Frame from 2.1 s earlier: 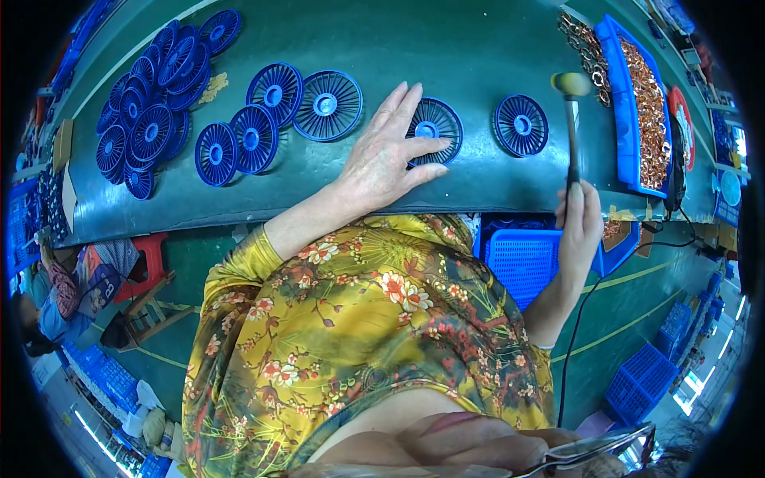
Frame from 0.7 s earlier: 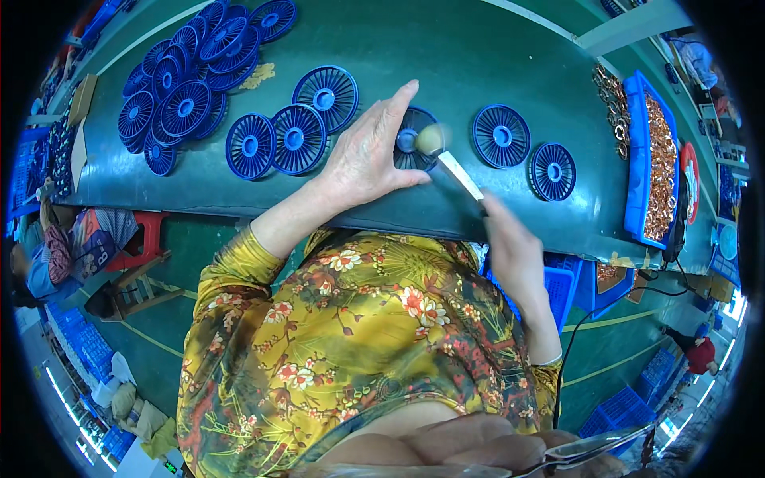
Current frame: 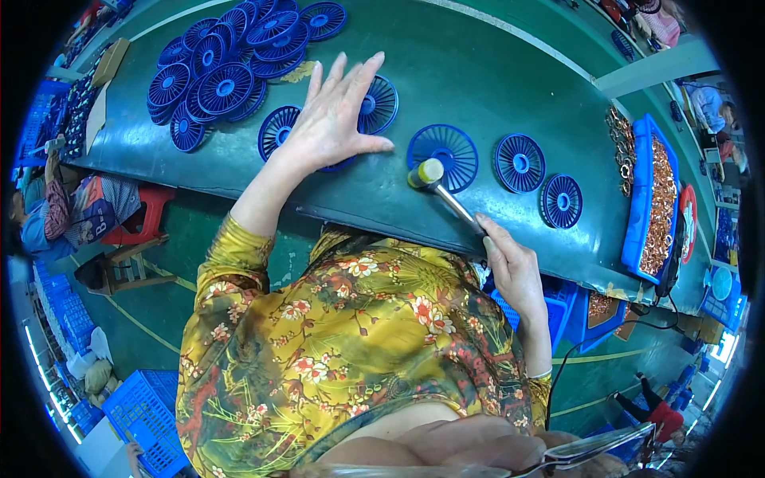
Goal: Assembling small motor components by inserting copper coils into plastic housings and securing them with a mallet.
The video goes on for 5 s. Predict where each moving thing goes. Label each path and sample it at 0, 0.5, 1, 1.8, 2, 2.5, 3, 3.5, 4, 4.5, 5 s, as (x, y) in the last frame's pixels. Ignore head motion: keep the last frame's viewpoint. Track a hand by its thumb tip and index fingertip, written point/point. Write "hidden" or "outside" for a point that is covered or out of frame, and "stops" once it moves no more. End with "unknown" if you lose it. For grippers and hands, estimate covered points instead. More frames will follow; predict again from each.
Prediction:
yellow-headed mallet: (452, 203) (537, 174) (528, 179) (459, 164) (408, 185) (422, 154) (498, 152) (494, 178) (511, 24) (536, 109) (536, 109)
blue spoked plastic wheel: (561, 201) (561, 201) (561, 201) (561, 201) (561, 201) (561, 201) (561, 201) (550, 173) outside stops
blue spoked plastic wheel: (368, 105) (417, 144) (417, 147) (447, 74) stops
blue spoked plastic wheel: (335, 158) (335, 158) (335, 158) (367, 151) (379, 99) (379, 99) (379, 99) (413, 105) outside stops
blue spoked plastic wheel: (281, 134) (281, 134) (281, 134) (281, 134) (281, 134) (328, 163) (342, 161) (422, 161) outside stops
blue spoked plastic wheel: (320, 20) (320, 20) (320, 20) (320, 20) (320, 20) (320, 20) (320, 20) (320, 20) (320, 20) (320, 20) (309, 31)
left hand: (385, 143)/(377, 56) (429, 180)/(433, 83) (420, 180)/(418, 82) (387, 187)/(359, 87) (365, 187)/(315, 86) (343, 192)/(303, 117) (357, 193)/(309, 118) (416, 195)/(432, 124) (441, 19)/outside (433, 58)/(437, 26) (326, 39)/(297, 12)
right hand: (488, 244)/(481, 218) (535, 238)/(539, 204) (528, 239)/(530, 209) (473, 219)/(463, 185) (452, 227)/(439, 192) (470, 207)/(458, 175) (509, 205)/(520, 179) (507, 206)/(528, 203) (521, 57)/(536, 62) (606, 138)/(608, 147) (538, 145)/(539, 150)

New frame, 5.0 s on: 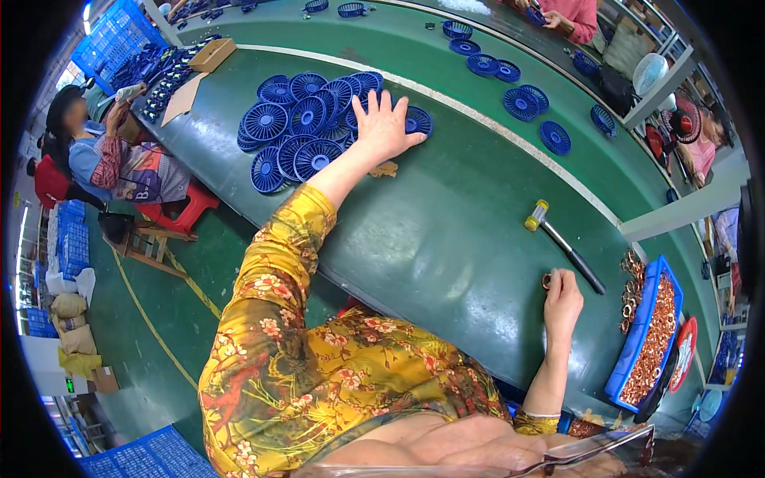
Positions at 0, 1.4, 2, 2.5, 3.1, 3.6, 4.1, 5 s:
blue spoked plastic wheel: (411, 124) (490, 267) (486, 268) (489, 267) (488, 279) (492, 268) (495, 267) (491, 276)
blue spoked plastic wheel: (363, 117) (402, 164) stops
copper ring: (547, 281) (501, 272) (496, 275) (493, 274) (489, 284) (487, 284) (489, 286) (495, 280)
left hand: (421, 136)/(406, 102) (480, 263)/(481, 251) (474, 267)/(481, 244) (472, 275)/(478, 245) (485, 270)/(495, 247) (480, 276)/(500, 272) (486, 282)/(498, 278) (487, 259)/(490, 251)
right hand: (558, 272)/(558, 276) (491, 280)/(501, 282) (487, 284)/(498, 281) (482, 280)/(502, 270) (480, 292)/(497, 286) (482, 294)/(486, 293) (484, 287)/(487, 292) (488, 290)/(497, 290)

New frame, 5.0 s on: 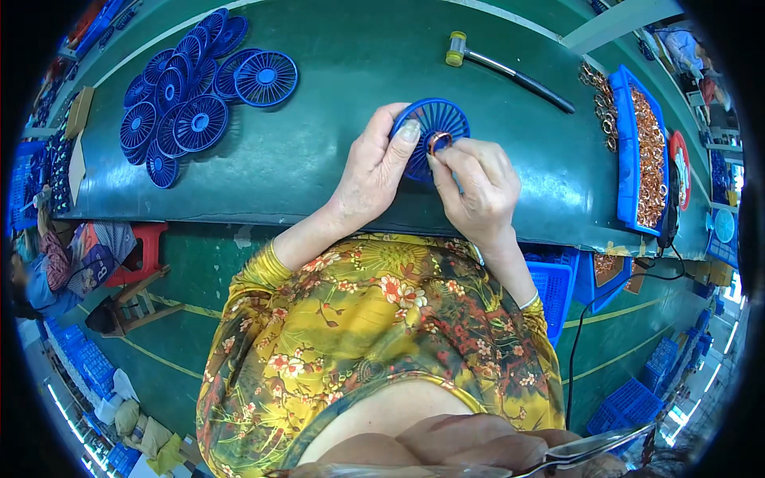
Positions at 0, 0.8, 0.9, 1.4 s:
blue spoked plastic wheel: (430, 140) (433, 172) (446, 174) (464, 144)
copper ring: (439, 143) (443, 183) (450, 181) hidden
left hand: (415, 124)/(417, 112) (434, 181)/(433, 131) (439, 187)/(446, 138) (450, 160)/(476, 140)
right hand: (437, 159)/(447, 153) (442, 189)/(439, 156) (453, 187)/(461, 143) (576, 124)/(588, 114)

